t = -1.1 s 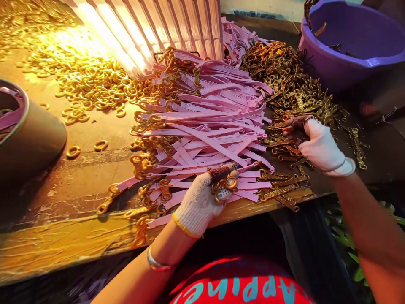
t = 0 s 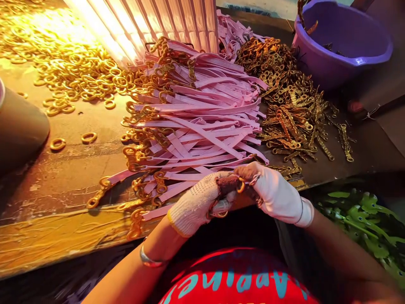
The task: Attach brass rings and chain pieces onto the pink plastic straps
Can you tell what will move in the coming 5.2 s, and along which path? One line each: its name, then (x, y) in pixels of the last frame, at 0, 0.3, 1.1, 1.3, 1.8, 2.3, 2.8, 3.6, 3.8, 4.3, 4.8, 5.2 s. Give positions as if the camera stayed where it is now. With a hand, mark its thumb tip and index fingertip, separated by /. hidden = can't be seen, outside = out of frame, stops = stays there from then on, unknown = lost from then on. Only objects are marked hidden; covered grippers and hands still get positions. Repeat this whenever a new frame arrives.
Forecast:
handful of brass rings: (221, 210) (231, 200) (217, 201) hidden hidden hidden hidden hidden hidden (218, 176) (221, 178) hidden
brass chain piece: (251, 186) (254, 199) (271, 160) (262, 181) (256, 171) (269, 142) (254, 163) (277, 166) (269, 165) (273, 156) hidden hidden
brass ring: (240, 185) (247, 200) (257, 159) (256, 158) (253, 156) (250, 154) (243, 166) (266, 169) (256, 170) hidden hidden hidden
pink plastic strap: hidden hidden (207, 164) (206, 165) (193, 163) (202, 152) (194, 173) (209, 152) (204, 164) (192, 159) hidden hidden
brass chain piece: hidden hidden hidden hidden hidden hidden hidden hidden hidden (272, 119) (250, 149) (252, 164)
brass ring: hidden hidden hidden hidden hidden hidden hidden hidden hidden (230, 164) (238, 152) (246, 163)
left hand: (244, 180)/(236, 191) (248, 207)/(240, 209) (232, 171)/(229, 182) (228, 166)/(230, 164) (228, 164)/(231, 159) (237, 151)/(231, 162) (237, 178)/(244, 178) (168, 154)/(179, 152) unknown
right hand: (247, 187)/(233, 176) (259, 204)/(256, 204) (261, 165)/(257, 160) (258, 190)/(254, 189) (247, 181)/(245, 180) (256, 168)/(247, 156) (253, 178)/(249, 177) (272, 179)/(269, 174) (269, 171)/(268, 168) (276, 125)/(269, 122) (248, 159)/(240, 149) (250, 173)/(251, 171)

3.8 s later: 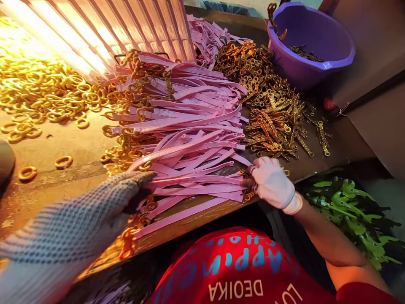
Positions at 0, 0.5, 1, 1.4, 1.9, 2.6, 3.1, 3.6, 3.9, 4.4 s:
brass chain piece: (249, 173) (253, 164) hidden hidden hidden hidden hidden hidden hidden hidden
pink plastic strap: (190, 177) (175, 176) hidden hidden hidden hidden hidden hidden hidden hidden
brass chain piece: hidden (253, 124) (229, 162) (235, 172) (248, 166) (242, 170) (235, 170) (236, 169) (234, 176) (253, 169)
brass ring: hidden (214, 175) (221, 163) (232, 170) (243, 160) (234, 170) (228, 167) (231, 169) hidden hidden
right hand: (254, 174)/(254, 171) (257, 129)/(251, 126) (231, 168)/(222, 159) (236, 179)/(237, 177) (253, 174)/(250, 174) (242, 176)/(231, 167) (239, 177)/(234, 173) (240, 176)/(236, 175) (237, 180)/(235, 180) unknown

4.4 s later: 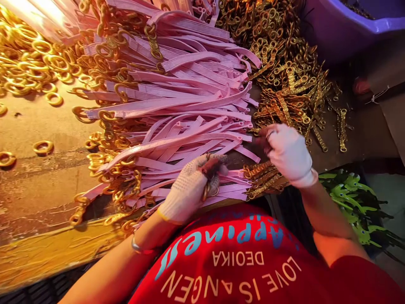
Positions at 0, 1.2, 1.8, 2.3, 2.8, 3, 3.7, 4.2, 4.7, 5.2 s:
handful of brass rings: (209, 187) (216, 175) (212, 177) hidden hidden hidden hidden hidden hidden hidden
brass chain piece: hidden (257, 117) (230, 172) (237, 163) (239, 179) (240, 182) (244, 174) (282, 156) (276, 164) (246, 179)
brass ring: hidden (225, 168) hidden hidden (231, 184) (234, 177) (250, 158) (262, 145) (260, 158) (230, 173)
pink plastic strap: hidden hidden hidden hidden hidden hidden hidden (179, 168) (174, 167) (172, 176)
left hand: (222, 161)/(228, 163) (217, 165)/(221, 148) (217, 160)/(218, 143) (227, 173)/(232, 162) (233, 172)/(227, 183) (233, 183)/(226, 186) (243, 167)/(234, 179) (231, 162)/(235, 152) (224, 158)/(233, 147) (232, 172)/(223, 189)

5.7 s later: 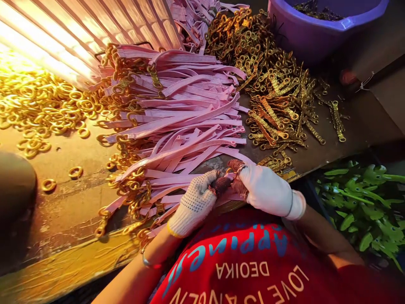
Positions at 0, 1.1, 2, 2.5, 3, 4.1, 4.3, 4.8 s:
handful of brass rings: hidden (220, 180) (213, 196) hidden hidden hidden hidden hidden
brass chain piece: (239, 178) (264, 168) hidden hidden hidden hidden hidden hidden
pink plastic strap: (174, 187) (179, 179) hidden hidden hidden hidden hidden hidden
brass chain piece: hidden hidden (250, 160) (242, 181) (247, 173) (225, 179) (240, 181) (236, 178)
brass ring: hidden (224, 176) (224, 179) (235, 177) (241, 164) (233, 174) (231, 177) (228, 174)
pink plastic strap: hidden hidden hidden hidden (175, 177) (191, 184) (181, 186) (180, 183)
left hand: (228, 180)/(228, 189) (223, 165)/(236, 164) (229, 182)/(239, 166) (230, 182)/(230, 177) (231, 158)/(238, 147) (236, 183)/(237, 196) (232, 176)/(227, 193) (226, 175)/(218, 197)

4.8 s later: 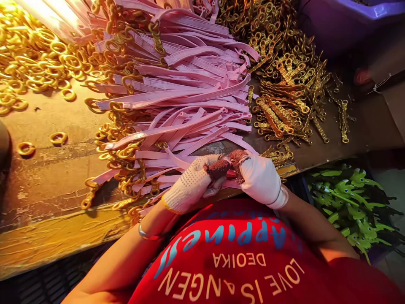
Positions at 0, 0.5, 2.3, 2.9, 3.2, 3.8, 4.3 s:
handful of brass rings: hidden hidden hidden (189, 173) (197, 183) hidden hidden
brass chain piece: (239, 165) (243, 163) (260, 154) hidden hidden hidden hidden
pink plastic strap: (179, 163) (179, 166) (198, 161) hidden hidden hidden hidden
brass chain piece: hidden hidden (254, 88) (255, 86) (225, 156) (240, 157) (262, 159)
brass ring: hidden hidden hidden hidden (213, 156) (221, 159) (264, 119)
left hand: (230, 160)/(218, 181) (233, 170)/(232, 175) (172, 170)/(175, 166) (199, 145)/(208, 141) (214, 153)/(223, 159) (220, 154)/(229, 158) (213, 178)/(211, 157)
right hand: (234, 168)/(232, 159) (239, 163)/(234, 158) (259, 93)/(256, 94) (246, 84)/(242, 76) (214, 172)/(197, 149) (220, 162)/(225, 148) (246, 133)/(250, 130)

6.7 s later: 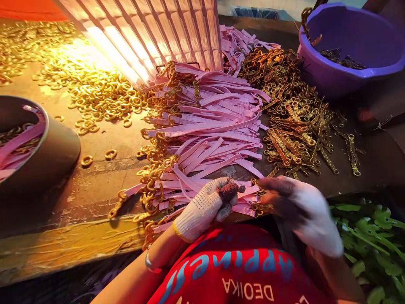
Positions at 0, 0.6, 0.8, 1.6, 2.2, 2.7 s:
brass chain piece: (265, 193) (247, 188) (247, 188) (256, 186) (264, 179) hidden
brass ring: (255, 182) (243, 182) (244, 178) hidden hidden hidden
pink plastic strap: (189, 184) (184, 192) (186, 190) (211, 185) (173, 187) hidden
brass chain piece: hidden hidden hidden hidden (275, 129) (239, 177)
left hand: (239, 182)/(233, 202) (238, 195)/(243, 196) (228, 193)/(234, 195) unknown
right hand: (263, 200)/(254, 190) (257, 191)/(252, 193) (254, 192)/(250, 192) (260, 188)/(260, 189) (275, 130)/(272, 131) (235, 184)/(229, 179)

